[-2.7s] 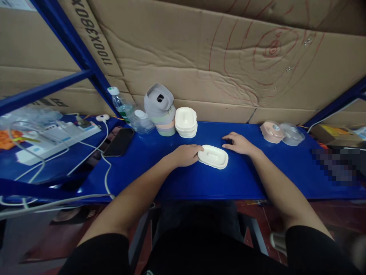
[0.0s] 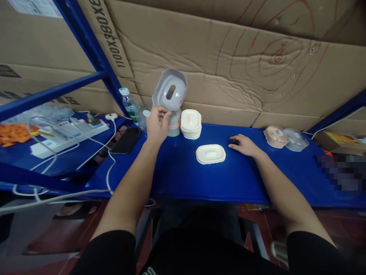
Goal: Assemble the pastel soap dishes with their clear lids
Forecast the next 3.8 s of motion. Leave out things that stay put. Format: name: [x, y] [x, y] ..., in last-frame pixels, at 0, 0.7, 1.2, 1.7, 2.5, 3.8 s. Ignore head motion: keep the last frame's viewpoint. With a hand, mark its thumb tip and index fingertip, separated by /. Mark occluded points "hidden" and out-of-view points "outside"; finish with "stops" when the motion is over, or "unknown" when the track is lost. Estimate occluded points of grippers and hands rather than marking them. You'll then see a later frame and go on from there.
lavender-gray slotted soap dish: [170, 90] [223, 132] [219, 138] [214, 145] [211, 152] [210, 153]
left hand: [169, 112]/[166, 112] [205, 137]/[199, 139] [204, 135]/[199, 139] [203, 142]/[202, 145] [200, 147]/[196, 152] [155, 112]/[149, 118]
right hand: [229, 145]/[228, 140] [234, 138]/[234, 131] [229, 139]/[231, 139] [221, 143]/[232, 153] [217, 146]/[226, 156] [219, 147]/[227, 155]

